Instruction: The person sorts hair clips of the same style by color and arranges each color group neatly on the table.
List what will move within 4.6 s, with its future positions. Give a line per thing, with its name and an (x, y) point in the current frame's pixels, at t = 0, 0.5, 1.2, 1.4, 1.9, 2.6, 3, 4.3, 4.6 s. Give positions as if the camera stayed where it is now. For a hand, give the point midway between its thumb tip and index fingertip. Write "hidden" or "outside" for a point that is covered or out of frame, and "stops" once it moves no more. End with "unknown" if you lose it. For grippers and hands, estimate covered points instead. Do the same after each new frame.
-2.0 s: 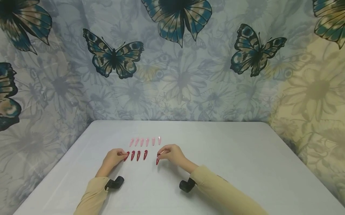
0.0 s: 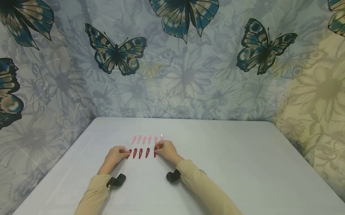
right hand: (159, 150) (159, 150) (159, 150) (159, 150) (160, 150) (167, 145) (187, 150) (200, 179) (200, 177)

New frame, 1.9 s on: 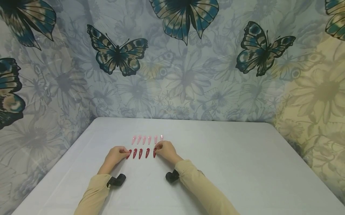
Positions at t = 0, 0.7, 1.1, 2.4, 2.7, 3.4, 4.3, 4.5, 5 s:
red snap hair clip: hidden hidden (199, 180) (199, 181) (198, 180) (196, 177) (175, 155) (169, 152) (164, 151)
right hand: (160, 151) (167, 145) (187, 150) (200, 179) (200, 177) (200, 174) (179, 153) (173, 150) (168, 148)

